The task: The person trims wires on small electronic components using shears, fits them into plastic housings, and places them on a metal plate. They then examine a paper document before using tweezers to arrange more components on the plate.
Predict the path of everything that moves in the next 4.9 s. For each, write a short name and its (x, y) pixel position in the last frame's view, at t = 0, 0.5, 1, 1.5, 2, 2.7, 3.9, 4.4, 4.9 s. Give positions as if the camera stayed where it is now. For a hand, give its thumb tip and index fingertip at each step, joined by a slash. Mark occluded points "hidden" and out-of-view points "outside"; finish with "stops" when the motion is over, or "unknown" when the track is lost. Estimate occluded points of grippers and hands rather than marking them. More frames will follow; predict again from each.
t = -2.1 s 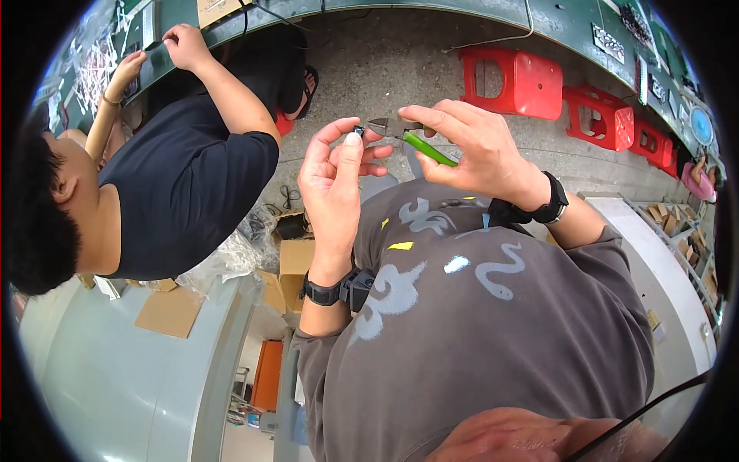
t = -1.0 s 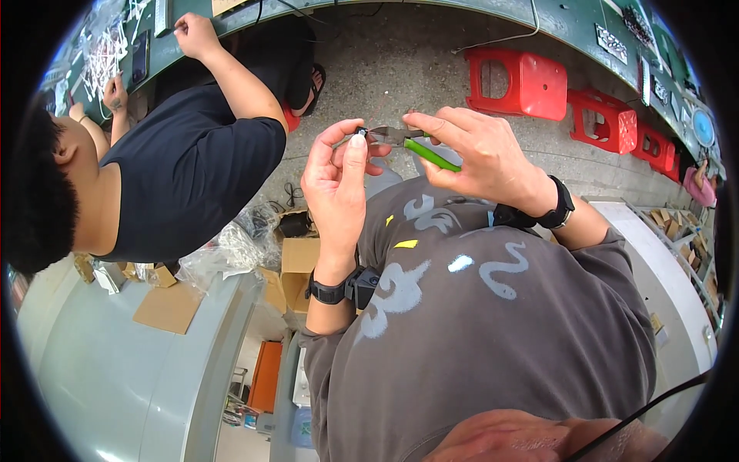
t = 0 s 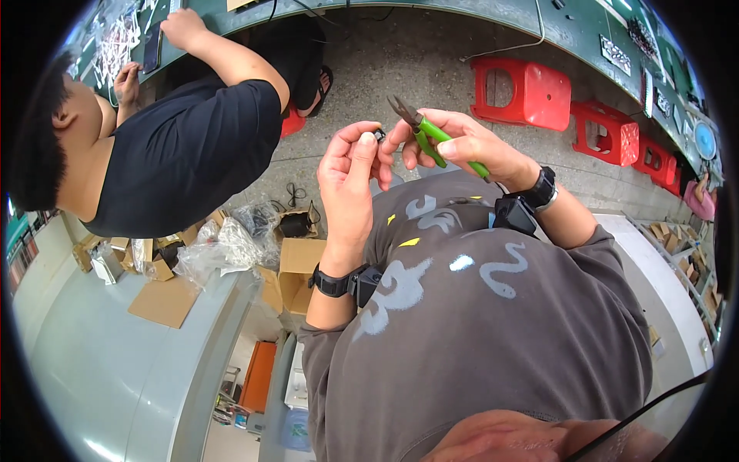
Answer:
green-handled shears: (430, 132) (445, 113) (419, 142) (408, 146) (406, 147) (417, 153) (449, 143) (452, 155) (459, 165)
small black wired electronic component: (379, 135) (375, 137) (358, 133) (357, 134) (356, 137) hidden (399, 132) (406, 146) (413, 158)
left hand: (367, 137)/(374, 128) (365, 140)/(376, 126) (349, 139)/(354, 123) stops
right hand: (442, 149)/(393, 141) (464, 125)/(407, 114) (433, 151)/(406, 115) (426, 149)/(394, 119) (425, 153)/(393, 123) (431, 165)/(404, 134) (464, 150)/(440, 121) (466, 159)/(441, 135) (472, 169)/(451, 147)

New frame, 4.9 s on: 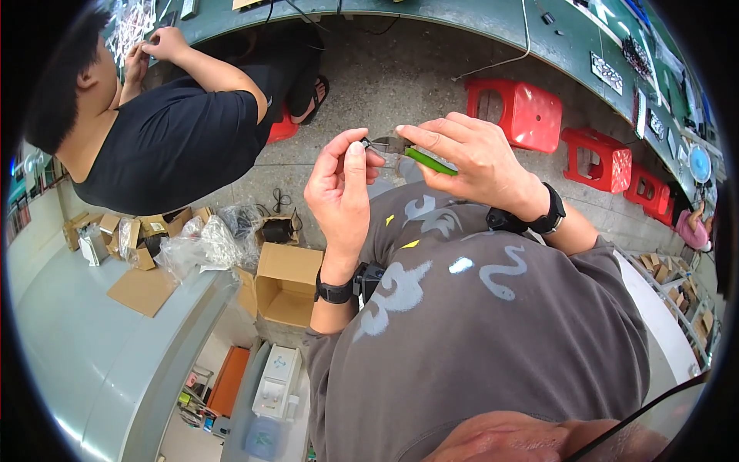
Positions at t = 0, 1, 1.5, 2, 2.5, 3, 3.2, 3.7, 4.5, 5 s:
green-handled shears: (413, 152) (425, 166) (431, 140) (431, 117) (403, 84) (300, 40) (248, 8) outside hidden hidden
small black wired electronic component: (365, 142) (380, 157) (377, 149) hidden hidden hidden hidden hidden hidden (368, 134)
left hand: (357, 146)/(363, 131) (372, 161)/(378, 146) (368, 153)/(380, 138) (359, 133)/(369, 129) (331, 138)/(341, 139) (262, 162)/(267, 153) (246, 176)/(248, 169) (225, 195)/(229, 191) (203, 164)/(209, 146) (359, 138)/(376, 110)
right hand: (429, 160)/(402, 131) (445, 174)/(417, 146) (428, 163)/(411, 139) (425, 128)/(409, 111) (398, 63)/(374, 86) (291, 22)/(283, 46) outside/(237, 9) outside outside (397, 151)/(378, 141)

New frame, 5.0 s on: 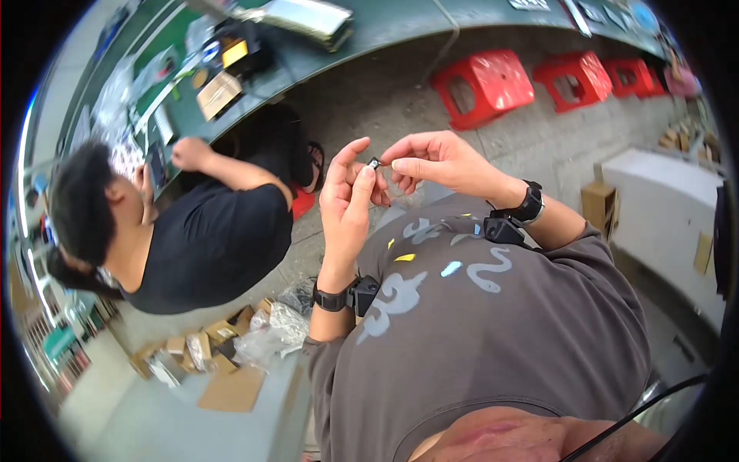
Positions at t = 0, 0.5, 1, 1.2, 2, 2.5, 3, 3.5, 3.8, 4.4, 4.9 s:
small black wired electronic component: (374, 164) (566, 150) (586, 109) (571, 68) outside outside outside (531, 2) (528, 5) (523, 6) (521, 6)
left hand: (369, 170)/(370, 144) (564, 151)/(566, 146) (581, 106)/(584, 108) (566, 64)/(569, 66) outside outside outside (529, 2)/(528, 2) (529, 6)/(528, 5) (524, 7)/(523, 7) (522, 7)/(521, 7)
right hand: (402, 166)/(385, 166) (576, 159)/(575, 156) (593, 116)/(596, 110) (578, 74)/(581, 68) (544, 5)/outside (567, 3)/outside outside (535, 0)/(536, 5) (534, 5)/(535, 9) (529, 5)/(530, 10) (526, 5)/(528, 10)

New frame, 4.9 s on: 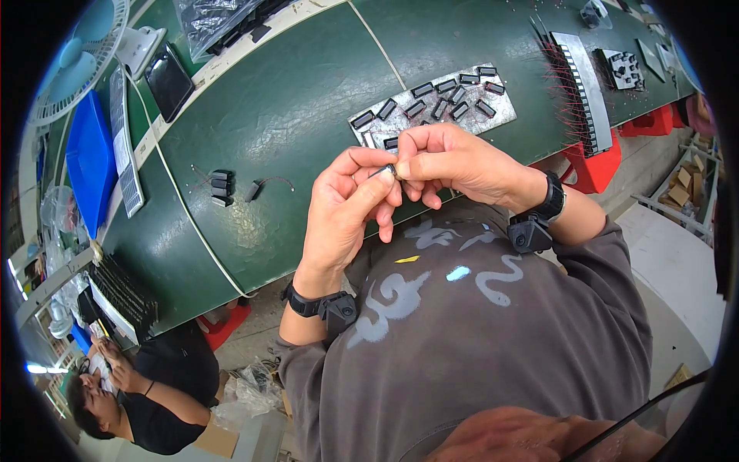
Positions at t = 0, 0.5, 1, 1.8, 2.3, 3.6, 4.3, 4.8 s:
small black wired electronic component: (383, 171) (375, 178) (389, 187) (443, 130) (459, 109) (373, 114) (374, 113) (368, 118)
black plastic housing: hidden hidden hidden hidden (308, 78) (358, 143) (350, 148) (344, 156)
left hand: (385, 174)/(391, 162) (382, 180)/(389, 163) (339, 198)/(326, 172) (260, 29)/(262, 31) (295, 83)/(296, 77) (348, 154)/(350, 135) (357, 160)/(339, 140) (356, 160)/(337, 139)
right hand: (398, 166)/(408, 175) (392, 175)/(404, 180) (404, 178)/(419, 178) (466, 127)/(476, 133) (483, 110)/(488, 116) (405, 109)/(398, 113) (408, 107)/(399, 112) (400, 114)/(396, 118)

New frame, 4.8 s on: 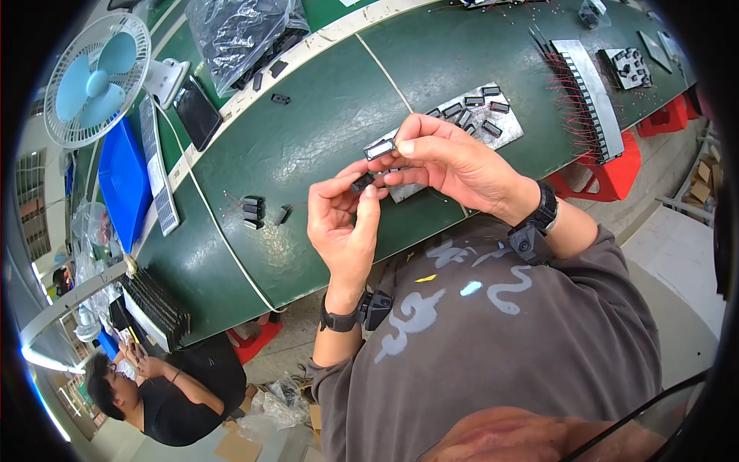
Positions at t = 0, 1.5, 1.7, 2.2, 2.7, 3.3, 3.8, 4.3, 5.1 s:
small black wired electronic component: (380, 148) (382, 164) (382, 164) (385, 164) (386, 187) (381, 187) (389, 184) (388, 185) (385, 174)
black plastic housing: (363, 182) (376, 168) (378, 167) (384, 165) (385, 188) (380, 188) (388, 186) (387, 187) (386, 175)
left hand: (373, 186)/(355, 167) (376, 180)/(365, 161) (374, 180)/(366, 163) (374, 179)/(372, 165) (395, 191)/(372, 192) (361, 175)/(384, 205) (393, 197)/(378, 185) (390, 198)/(374, 190) (388, 196)/(374, 190)
right hand: (408, 142)/(405, 146) (395, 163)/(399, 167) (395, 163)/(400, 167) (393, 172)/(378, 143) (405, 185)/(384, 169) (398, 191)/(382, 175) (404, 186)/(387, 170) (405, 174)/(404, 170) (393, 182)/(379, 169)

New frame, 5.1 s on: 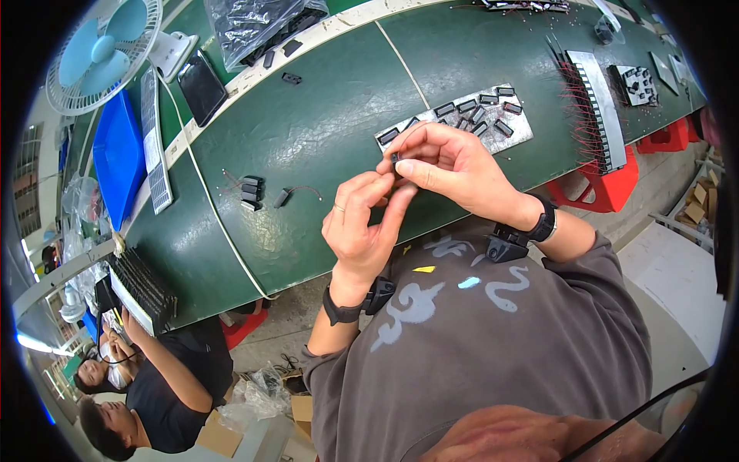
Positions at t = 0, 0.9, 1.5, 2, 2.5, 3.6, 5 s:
small black wired electronic component: (396, 162) (390, 189) (388, 182) (391, 176) (391, 182) (390, 196) (392, 201)
black plastic housing: (396, 163) (390, 190) (388, 183) (391, 176) (391, 182) (390, 196) (392, 201)
left hand: (395, 186)/(383, 178) (375, 182)/(373, 182) (376, 179)/(373, 168) (384, 185)/(384, 165) (386, 189)/(383, 169) (376, 182)/(377, 184) (379, 196)/(370, 199)
right hand: (404, 170)/(390, 156) (400, 198)/(383, 182) (400, 189)/(384, 178) (403, 183)/(390, 172) (405, 192)/(391, 175) (402, 197)/(388, 190) (401, 198)/(387, 198)

